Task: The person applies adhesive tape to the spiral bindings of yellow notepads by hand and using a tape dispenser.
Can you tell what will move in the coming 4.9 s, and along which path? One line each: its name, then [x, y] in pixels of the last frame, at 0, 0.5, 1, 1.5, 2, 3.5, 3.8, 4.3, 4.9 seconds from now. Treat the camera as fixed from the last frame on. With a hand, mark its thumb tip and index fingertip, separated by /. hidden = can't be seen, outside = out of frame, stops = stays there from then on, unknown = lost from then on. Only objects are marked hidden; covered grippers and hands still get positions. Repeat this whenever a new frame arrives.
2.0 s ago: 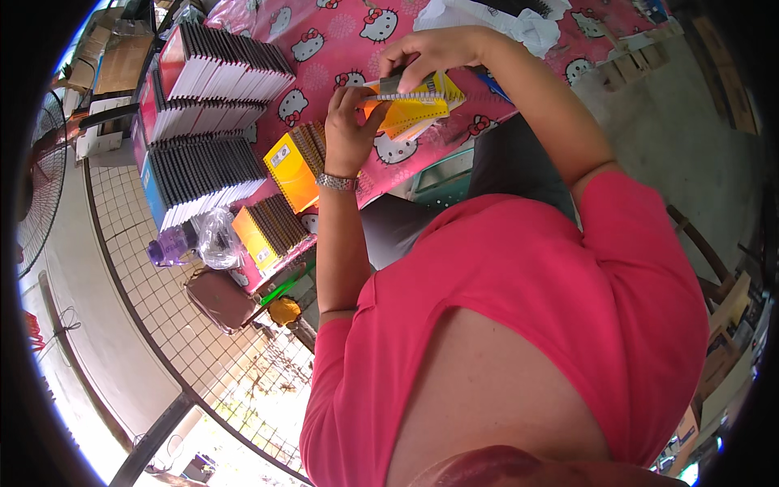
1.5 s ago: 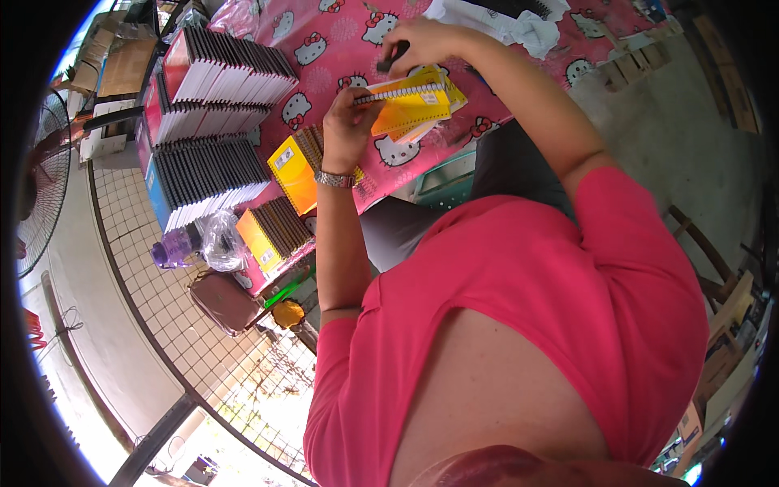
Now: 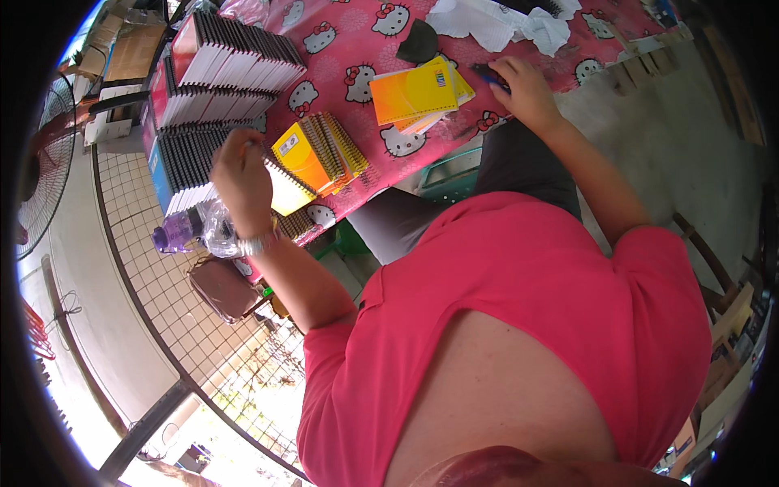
dark rubber pad: [417, 43] [417, 43] [417, 43] [417, 43] [417, 43] [421, 71] [400, 66] [416, 40] [416, 40]
blue-handled pliers: [489, 77] [521, 64] [521, 64] [521, 64] [521, 64] [521, 64] [521, 64] [482, 67] [387, 108]
yellow-orange notepad: [280, 183] [299, 164] stops
yellow-orange notepad: [413, 91] [419, 82] [390, 92] [387, 95] [388, 94] [403, 90] [407, 99] [402, 82] [404, 80]
black spiral coil: hidden hidden [415, 79] [419, 80] [430, 81] [434, 89] [423, 94] [393, 64] [396, 68]
left hand: [251, 149]/[258, 137] [429, 115]/[430, 96] [402, 89]/[392, 76] [420, 84]/[400, 79] [420, 89]/[407, 73] [419, 99]/[401, 81] [390, 99]/[377, 85] [367, 91]/[364, 86] [376, 101]/[371, 91]
right hand: [494, 83]/[493, 61] outside [449, 59]/[434, 47] [436, 76]/[421, 71] [431, 79]/[418, 62] [439, 81]/[408, 69] [414, 74]/[386, 68] [477, 68]/[473, 43] [415, 131]/[397, 92]

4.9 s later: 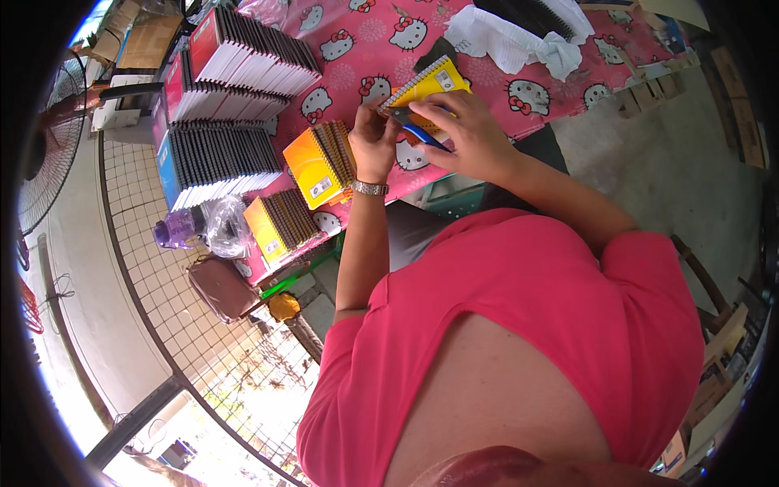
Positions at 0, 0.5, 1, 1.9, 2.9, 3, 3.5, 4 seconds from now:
blue-handled pliers: [416, 125] [437, 129] [521, 98] stops
yellow-orange notepad: [424, 95] [389, 95] [311, 167] stops
yellow-orange notepad: [442, 106] [442, 106] [442, 106] [430, 104] [424, 100] [424, 101] [419, 104] [411, 104]
black spiral coil: [414, 82] [371, 91] hidden hidden hidden hidden hidden hidden
black spiral coil: hidden hidden hidden [449, 83] [454, 89] [455, 88] [458, 100] [442, 110]
left hand: [392, 112]/[388, 102] [359, 128]/[355, 117] [302, 197]/[291, 190] [424, 116]/[430, 102] [441, 96]/[440, 81] [446, 98]/[444, 82] [445, 104]/[438, 92] [430, 109]/[415, 95]
right hand: [429, 146]/[416, 107] [438, 139]/[428, 114] [510, 28]/[514, 23] [469, 83]/[456, 74] [464, 87]/[452, 74] [465, 86]/[456, 74] [452, 89]/[444, 77] [429, 69]/[419, 59]

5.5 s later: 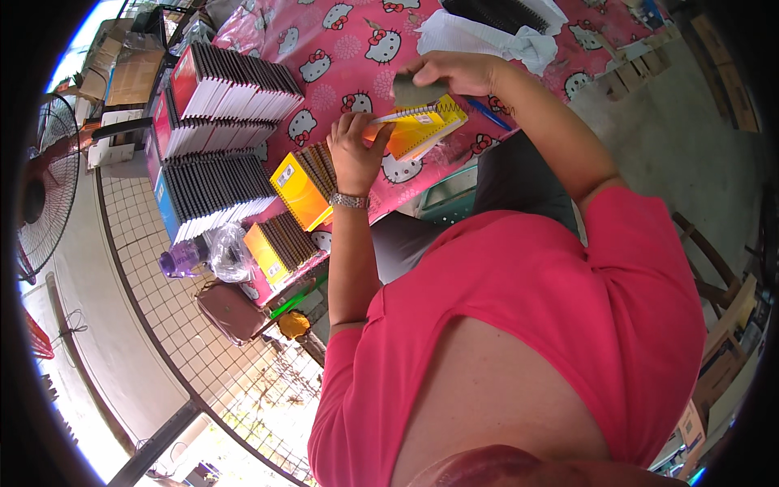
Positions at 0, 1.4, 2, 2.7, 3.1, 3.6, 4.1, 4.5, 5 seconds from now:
dark rubber pad: [416, 89] [424, 71] [414, 115] [402, 105] [389, 106] [423, 67] stops
yellow-orange notepad: [399, 118] [411, 125] [409, 135] [410, 128] [406, 129] [396, 116] [393, 118] [392, 120] [388, 122]
black spiral coil: [424, 110] [432, 122] [426, 131] [423, 124] [416, 126] [394, 114] [388, 118] [389, 119] [382, 123]
left hand: [386, 126]/[373, 118] [403, 133]/[387, 122] [403, 138]/[388, 128] [398, 133]/[387, 120] [390, 135]/[380, 122] [389, 127]/[379, 120] [391, 125]/[378, 125] [388, 130]/[370, 122] [390, 128]/[367, 120]
right hand: [412, 93]/[397, 98] [427, 75]/[411, 59] [433, 120]/[400, 114] [416, 107]/[394, 109] [408, 105]/[386, 104] [402, 118]/[401, 101] [396, 118]/[397, 107] [404, 125]/[396, 115] [395, 122]/[393, 118]

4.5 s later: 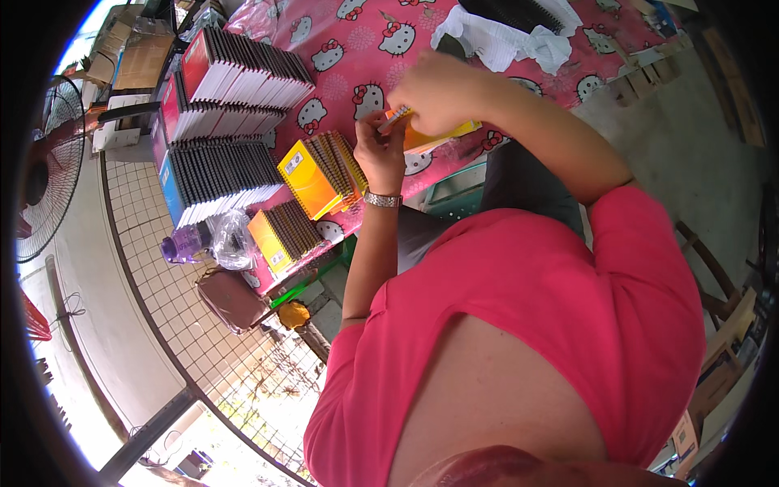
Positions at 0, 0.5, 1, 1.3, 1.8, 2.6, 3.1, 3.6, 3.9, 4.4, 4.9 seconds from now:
blue-handled pliers: [502, 102] [502, 102] [502, 102] [502, 102] [502, 102] [482, 98] [409, 145] [408, 143] [413, 157] [485, 88] [507, 95]
yellow-orange notepad: [403, 113] [399, 115] [402, 118] [399, 122] [408, 115] [418, 107] [405, 96] [408, 99] [394, 98] [306, 174] [308, 166]
black spiral coil: [400, 112] [393, 115] hidden hidden hidden [401, 93] [389, 88] [396, 92] [388, 95] hidden hidden
left hand: [399, 123]/[381, 115] [400, 122]/[378, 113] [395, 123]/[373, 115] [396, 123]/[375, 118] [388, 122]/[373, 117] [385, 117]/[379, 120] [379, 123]/[377, 128] [379, 127]/[380, 124] [377, 130]/[371, 118] [299, 144]/[279, 129] [292, 173]/[297, 168]
right hand: [416, 118]/[407, 108] [406, 115]/[404, 111] [410, 124]/[403, 118] [404, 123]/[408, 120] [409, 127]/[399, 115] [478, 118]/[484, 79] [424, 163]/[410, 126] [420, 159]/[402, 125] [414, 162]/[401, 141] [480, 90]/[479, 69] [329, 187]/[337, 164]

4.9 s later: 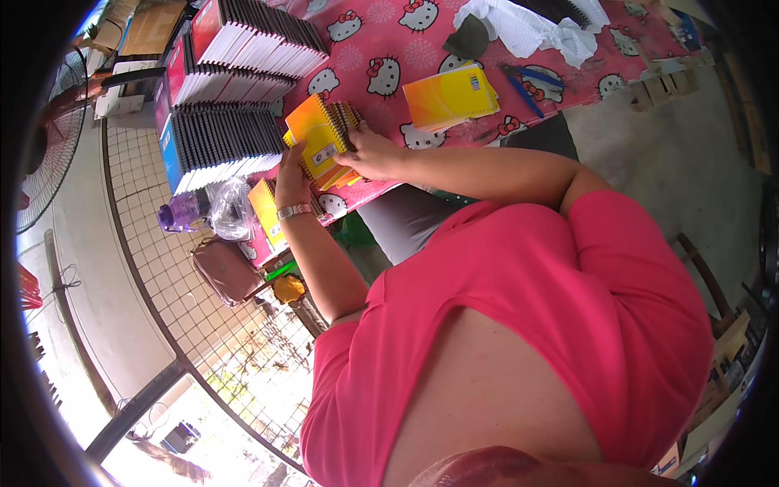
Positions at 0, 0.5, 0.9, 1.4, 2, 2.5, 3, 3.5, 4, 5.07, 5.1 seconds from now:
yellow-orange notepad: [315, 135] [318, 135] [312, 136] [353, 72] hidden hidden hidden hidden hidden hidden hidden
bundle of yellow spiral notepads: [325, 140] [322, 144] [318, 145] [363, 86] [454, 73] [385, 79] [245, 224] [263, 219] stops
bundle of yellow spiral notepads: [346, 172] [346, 172] [346, 172] [346, 172] [346, 172] [346, 172] [346, 172] [346, 172] [359, 145] [408, 71] [416, 68]
left hand: [298, 142]/[304, 137] [308, 140]/[309, 138] [302, 144]/[309, 138] [352, 109]/[341, 81] [471, 106]/[414, 51] [420, 96]/[366, 58] [235, 213]/[243, 210] [245, 213]/[251, 208] [337, 147]/[306, 136] [439, 93]/[389, 62] [445, 91]/[395, 61]
right hand: [336, 158]/[346, 135] [336, 168]/[344, 138] [326, 170]/[348, 132] [374, 122]/[364, 40] [468, 113]/[465, 30] [427, 105]/[397, 29] [243, 221]/[267, 190] [278, 181]/[285, 150] [360, 111]/[357, 80] [437, 100]/[428, 31] [444, 99]/[436, 32]

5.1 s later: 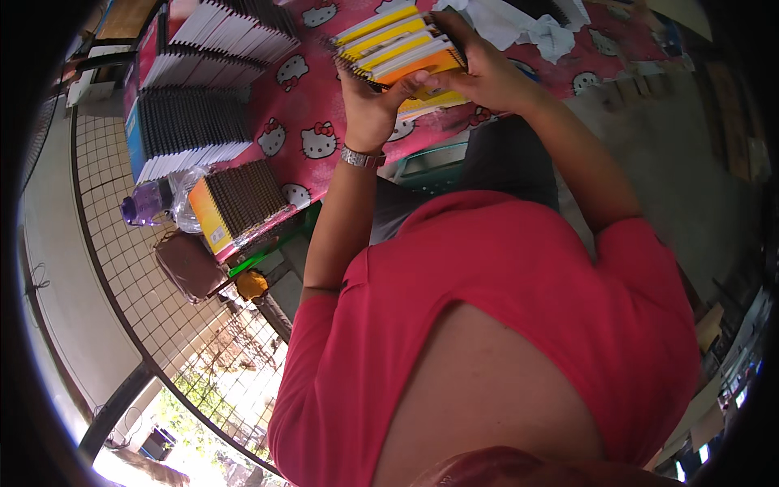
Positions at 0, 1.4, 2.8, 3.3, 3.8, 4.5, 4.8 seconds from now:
yellow-orange notepad: [431, 101] [431, 101] [424, 80] [398, 87] [387, 83] stops
bundle of yellow spiral notepads: [398, 47] [192, 227] [205, 211] stops
black spiral coil: hidden hidden hidden [427, 76] [427, 84] [440, 91] [447, 84]
left hand: [423, 77]/[374, 44] [171, 197]/[183, 206] [425, 117]/[434, 102] [404, 90]/[403, 73] [407, 89]/[410, 75] [418, 97]/[418, 81] [422, 99]/[414, 80]
right hand: [422, 85]/[420, 18] [193, 219]/[214, 194] outside [450, 96]/[448, 63] [440, 78]/[431, 67] [438, 93]/[437, 76] [435, 36]/[436, 16]

